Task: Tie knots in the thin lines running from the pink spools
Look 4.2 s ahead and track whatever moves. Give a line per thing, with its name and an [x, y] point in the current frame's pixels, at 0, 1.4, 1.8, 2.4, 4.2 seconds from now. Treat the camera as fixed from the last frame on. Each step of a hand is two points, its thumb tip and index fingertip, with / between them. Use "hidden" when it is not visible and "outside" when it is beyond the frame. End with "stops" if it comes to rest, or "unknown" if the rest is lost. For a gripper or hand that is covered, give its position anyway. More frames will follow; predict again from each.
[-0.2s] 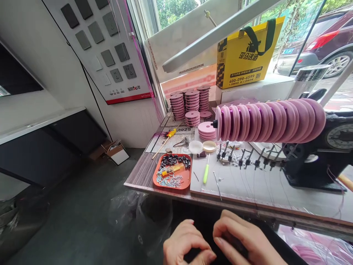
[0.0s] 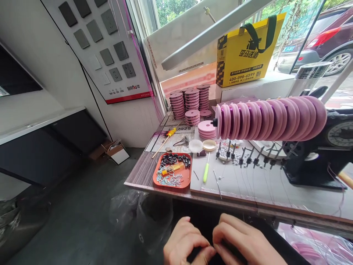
left hand: [213, 244]/[208, 248] [205, 237]/[208, 251] [205, 235]/[207, 249] [203, 235]/[207, 247] [213, 250]/[200, 227]
right hand: [218, 240]/[220, 254] [217, 235]/[219, 253] [215, 234]/[216, 250] [217, 236]/[218, 251] [205, 238]/[214, 250]

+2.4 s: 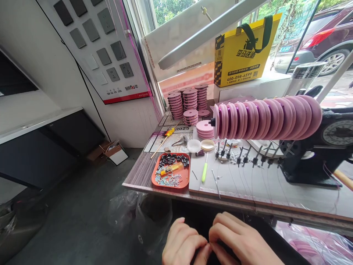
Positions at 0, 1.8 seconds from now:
thin fishing line: [208, 242] [205, 249]
left hand: [201, 235]/[205, 248] [212, 251]/[198, 227]
right hand: [216, 236]/[216, 251] [204, 239]/[212, 251]

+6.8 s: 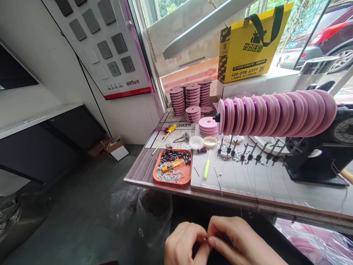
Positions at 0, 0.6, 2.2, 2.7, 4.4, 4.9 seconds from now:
thin fishing line: [207, 239] [207, 231] [203, 235] hidden [212, 214] [207, 219]
small black connector: hidden hidden hidden hidden [197, 215] [205, 219]
left hand: [212, 238]/[210, 240] [210, 239]/[202, 227] [199, 233]/[198, 239] [182, 200]/[183, 197] [202, 214]/[186, 214] unknown
right hand: [209, 237]/[217, 249] [209, 224]/[220, 236] [210, 231]/[212, 244] [209, 215]/[211, 227] [215, 213]/[215, 223] [209, 216]/[211, 228]

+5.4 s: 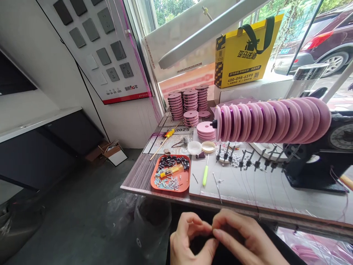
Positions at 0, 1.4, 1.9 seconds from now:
thin fishing line: [213, 233] [212, 195] [214, 194]
left hand: [211, 232]/[206, 226] [201, 224]/[214, 228] [206, 219]/[217, 226]
right hand: [214, 227]/[218, 239] [216, 191]/[219, 202] [222, 189]/[228, 202]

